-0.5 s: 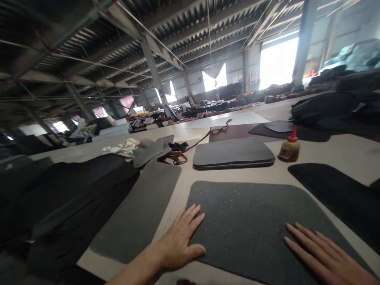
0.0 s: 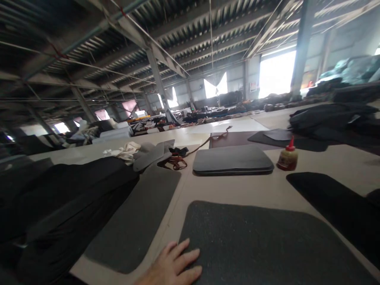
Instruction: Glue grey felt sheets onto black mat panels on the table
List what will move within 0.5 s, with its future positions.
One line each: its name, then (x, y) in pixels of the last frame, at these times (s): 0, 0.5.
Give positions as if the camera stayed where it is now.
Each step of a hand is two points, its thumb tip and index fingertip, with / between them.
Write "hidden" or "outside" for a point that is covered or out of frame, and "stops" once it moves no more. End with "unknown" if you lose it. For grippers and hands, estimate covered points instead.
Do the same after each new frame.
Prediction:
grey felt-covered mat panel: (261, 247) (233, 162)
left hand: outside/(205, 269) (187, 150)/(185, 154)

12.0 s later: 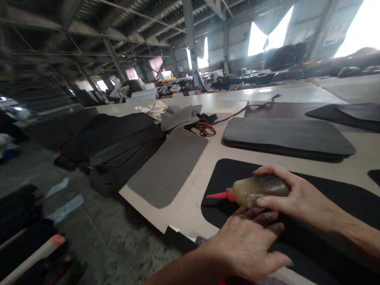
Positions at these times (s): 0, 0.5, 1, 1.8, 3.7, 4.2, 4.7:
black mat panel: (297, 215) (293, 212) (291, 211) (281, 211) (282, 215) (275, 211) (275, 210)
glue bottle with red nozzle: (256, 191) (244, 201) (240, 200) (241, 156) outside outside outside
left hand: (306, 270)/(288, 227) (301, 268)/(288, 227) (302, 266)/(289, 227) (304, 270)/(287, 230) (256, 205)/(246, 176) stops
right hand: (258, 198)/(255, 175) (242, 207)/(239, 192) (238, 202)/(233, 188) (237, 155)/(238, 147) outside unknown

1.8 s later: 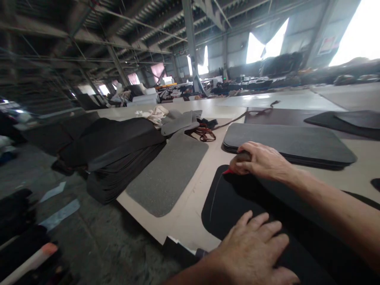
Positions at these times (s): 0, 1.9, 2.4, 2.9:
black mat panel: (285, 222) (286, 226) (278, 220) (277, 220)
glue bottle with red nozzle: (242, 163) outside outside outside
left hand: outside/(292, 243) (258, 215)/(248, 183) stops
right hand: (238, 162)/(238, 154) outside unknown

